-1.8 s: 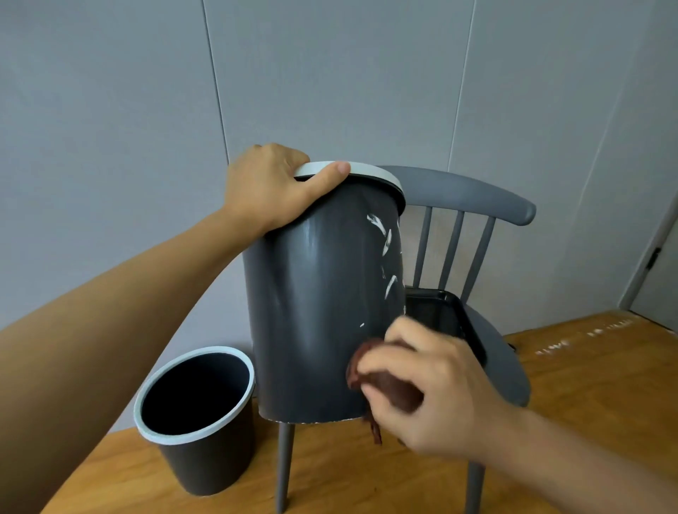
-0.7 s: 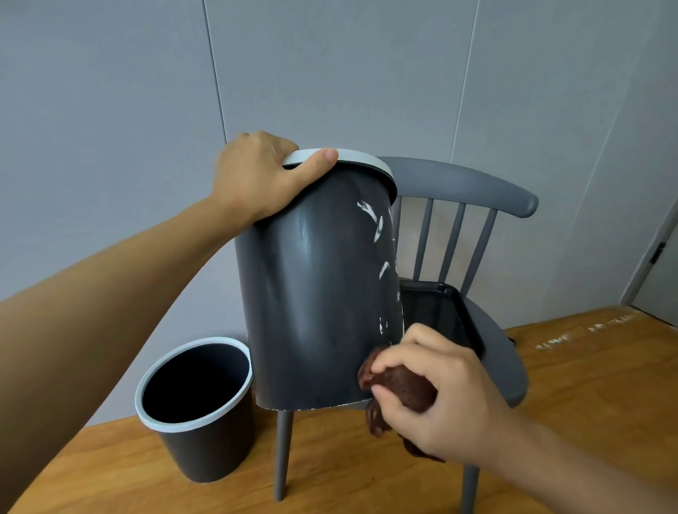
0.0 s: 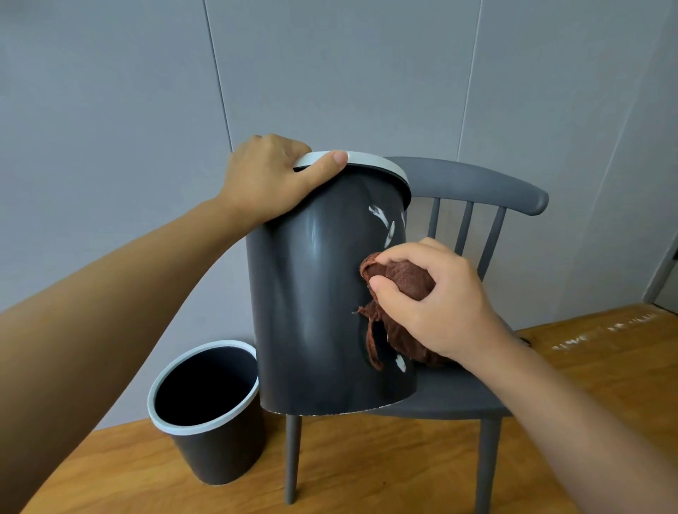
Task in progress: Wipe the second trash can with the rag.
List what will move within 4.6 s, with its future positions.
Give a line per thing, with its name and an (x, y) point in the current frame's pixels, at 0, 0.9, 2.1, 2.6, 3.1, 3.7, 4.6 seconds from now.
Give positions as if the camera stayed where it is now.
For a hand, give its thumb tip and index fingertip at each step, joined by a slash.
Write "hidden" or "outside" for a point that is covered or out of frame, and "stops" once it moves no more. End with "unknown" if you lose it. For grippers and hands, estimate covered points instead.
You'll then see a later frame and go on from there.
black trash can with pale rim: (328, 286) (345, 293) (337, 304) (337, 304) (336, 303) (331, 297) (330, 294)
brown rag: (399, 295) (447, 257) (394, 216) (381, 218) (369, 251) (368, 305) (370, 237)
left hand: (339, 152)/(281, 174) (371, 139)/(322, 165) (353, 139)/(315, 174) (356, 138)/(319, 177) (348, 138)/(309, 172) (359, 154)/(301, 176) (356, 151)/(295, 173)
right hand: (379, 278)/(374, 261) (472, 216)/(438, 199) (380, 213)/(370, 180) (364, 209)/(352, 182) (361, 259)/(340, 233) (357, 310)/(343, 287) (356, 257)/(353, 212)

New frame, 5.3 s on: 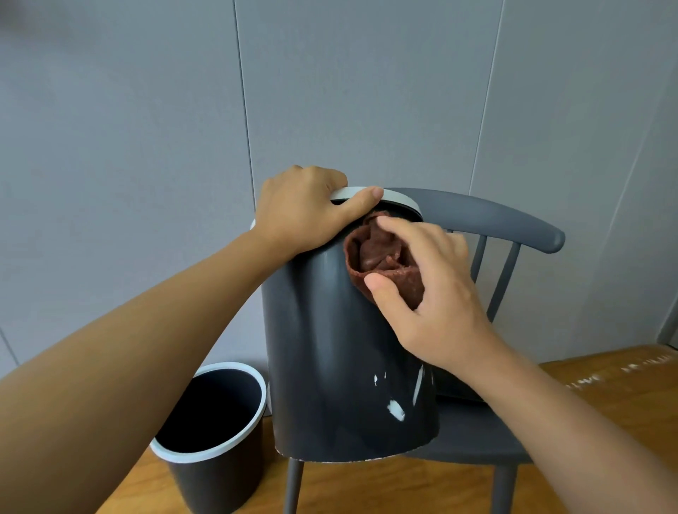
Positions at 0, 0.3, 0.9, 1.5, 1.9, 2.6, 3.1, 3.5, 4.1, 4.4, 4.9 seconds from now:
black trash can with pale rim: (344, 326) (345, 328) (343, 319) (344, 313) (343, 314) (343, 313) (342, 312) (345, 312) (347, 312) (347, 312) (336, 324)
brown rag: (383, 262) (364, 296) (378, 342) (400, 427) (409, 448) (420, 373) (410, 390) (418, 379) (411, 338) (408, 439) (403, 368)
left hand: (375, 187)/(315, 206) (375, 186)/(315, 204) (370, 187)/(313, 204) (371, 189)/(313, 202) (372, 189)/(312, 202) (375, 189)/(311, 200) (369, 189)/(305, 200) (374, 188)/(309, 200) (377, 189)/(312, 200) (369, 189)/(309, 200) (351, 183)/(330, 199)
right hand: (380, 272)/(379, 222) (361, 304)/(359, 279) (369, 343)/(365, 318) (388, 426)/(375, 405) (398, 451)/(380, 434) (403, 366)/(395, 340) (398, 390)/(387, 367) (408, 372)/(399, 347) (399, 328)/(395, 294) (405, 446)/(384, 400) (391, 375)/(388, 338)

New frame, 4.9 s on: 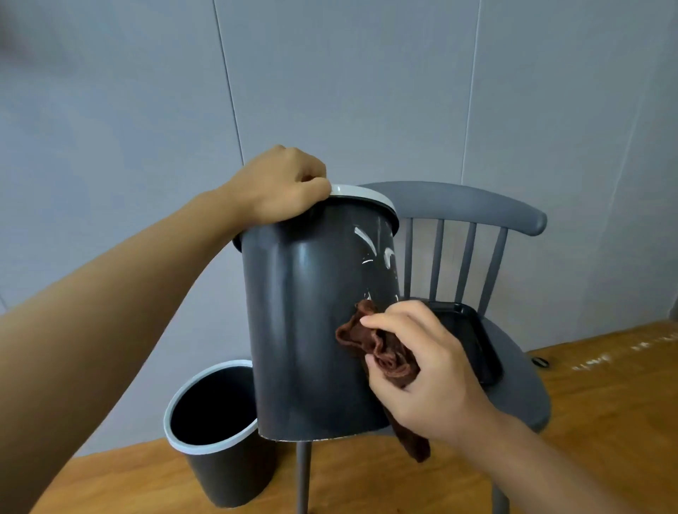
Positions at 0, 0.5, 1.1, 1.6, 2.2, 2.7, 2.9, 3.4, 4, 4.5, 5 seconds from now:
black trash can with pale rim: (322, 314) (359, 318) (354, 324) (350, 325) (352, 324) (353, 325) (354, 326) (352, 326) (353, 324) (345, 320) (343, 322)
brown rag: (382, 350) (443, 326) (396, 256) (373, 269) (405, 237) (375, 251) (394, 235) (387, 237) (381, 295) (380, 290) (375, 278)
left hand: (327, 182)/(309, 198) (379, 176)/(334, 200) (357, 171)/(322, 205) (349, 174)/(318, 208) (360, 174)/(325, 207) (360, 174)/(326, 209) (364, 174)/(328, 208) (362, 175)/(330, 212) (359, 173)/(325, 206) (359, 179)/(312, 208) (351, 180)/(307, 208)
right hand: (372, 356)/(367, 323) (425, 315)/(433, 294) (404, 256)/(394, 218) (357, 284)/(370, 245) (394, 231)/(395, 218) (362, 249)/(368, 236) (375, 233)/(374, 215) (369, 235)/(362, 221) (369, 296)/(363, 275) (367, 290)/(363, 275) (360, 279)/(356, 266)

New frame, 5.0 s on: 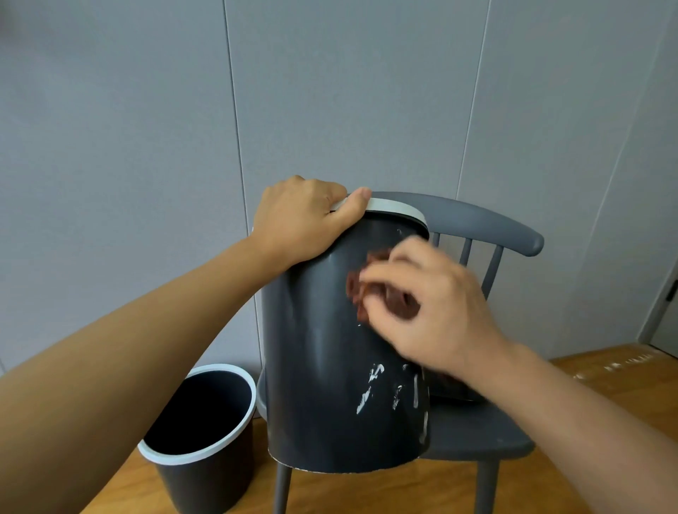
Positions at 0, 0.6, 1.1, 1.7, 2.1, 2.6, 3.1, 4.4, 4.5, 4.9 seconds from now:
black trash can with pale rim: (344, 336) (341, 325) (347, 324) (343, 322) (342, 324) (346, 325) (340, 321) (370, 335) (381, 340) (371, 341)
brown rag: (382, 293) (383, 344) (390, 351) (397, 419) (395, 365) (403, 289) (411, 367) (452, 336) (464, 331) (414, 272)
left hand: (362, 189)/(313, 214) (360, 183)/(316, 211) (369, 185)/(322, 209) (359, 182)/(315, 207) (355, 182)/(311, 207) (359, 184)/(312, 210) (345, 183)/(303, 207) (404, 187)/(352, 209) (402, 186)/(351, 212) (374, 184)/(333, 217)
right hand: (367, 293)/(363, 279) (372, 351)/(368, 318) (378, 357)/(379, 324) (381, 416)/(378, 390) (382, 367)/(379, 344) (384, 280)/(383, 258) (392, 356)/(389, 336) (433, 319)/(436, 303) (452, 308)/(455, 298) (435, 271)/(419, 234)

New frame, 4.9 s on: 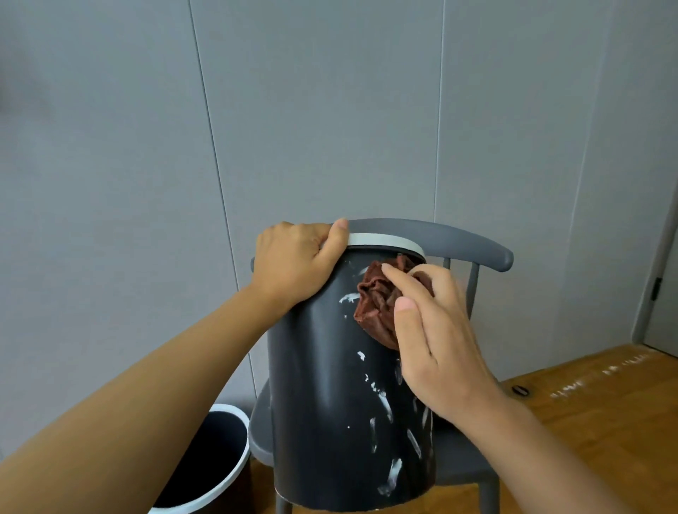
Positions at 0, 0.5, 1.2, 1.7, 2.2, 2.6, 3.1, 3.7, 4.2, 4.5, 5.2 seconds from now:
black trash can with pale rim: (350, 371) (348, 376) (351, 376) (351, 375) (351, 376) (350, 378) (347, 371) (344, 365) (340, 358) stops
brown rag: (383, 301) (390, 308) (382, 303) (394, 292) (391, 298) (380, 302) (373, 293) (368, 311) (371, 320) (367, 450) (373, 408)
left hand: (341, 222)/(305, 255) (340, 225)/(304, 259) (349, 223)/(314, 261) (351, 225)/(316, 262) (356, 226)/(314, 262) (356, 227)/(313, 258) (349, 226)/(307, 259) (341, 221)/(300, 253) (332, 220)/(293, 251) stops
right hand: (400, 299)/(386, 265) (378, 308)/(388, 271) (378, 298)/(373, 272) (387, 285)/(384, 263) (383, 290)/(383, 267) (369, 297)/(367, 273) (363, 284)/(354, 265) (356, 308)/(354, 283) (355, 311)/(355, 289) (356, 452)/(347, 429) (353, 394)/(348, 374)

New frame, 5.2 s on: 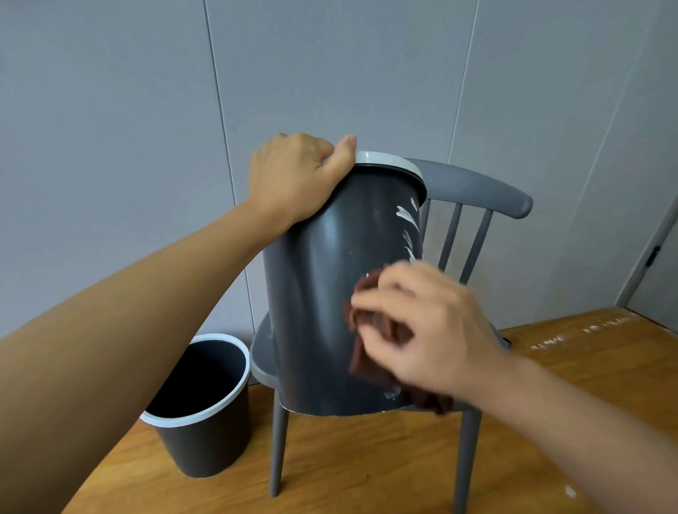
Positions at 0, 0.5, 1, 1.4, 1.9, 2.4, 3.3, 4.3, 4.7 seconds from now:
brown rag: (382, 334) (402, 368) (381, 314) (424, 354) (402, 263) (443, 228) (388, 238) (372, 368) (389, 330)
left hand: (346, 137)/(302, 166) (337, 137)/(295, 166) (338, 138)/(295, 171) (339, 138)/(299, 167) (336, 138)/(295, 172) (336, 138)/(296, 171) (346, 139)/(301, 169) (377, 150)/(317, 166) (381, 153)/(318, 164)
right hand: (364, 319)/(359, 300) (377, 352)/(372, 334) (368, 305)/(357, 283) (403, 320)/(401, 299) (390, 273)/(396, 217) (442, 193)/(480, 198) (390, 257)/(383, 208) (374, 383)/(358, 357) (382, 350)/(371, 309)

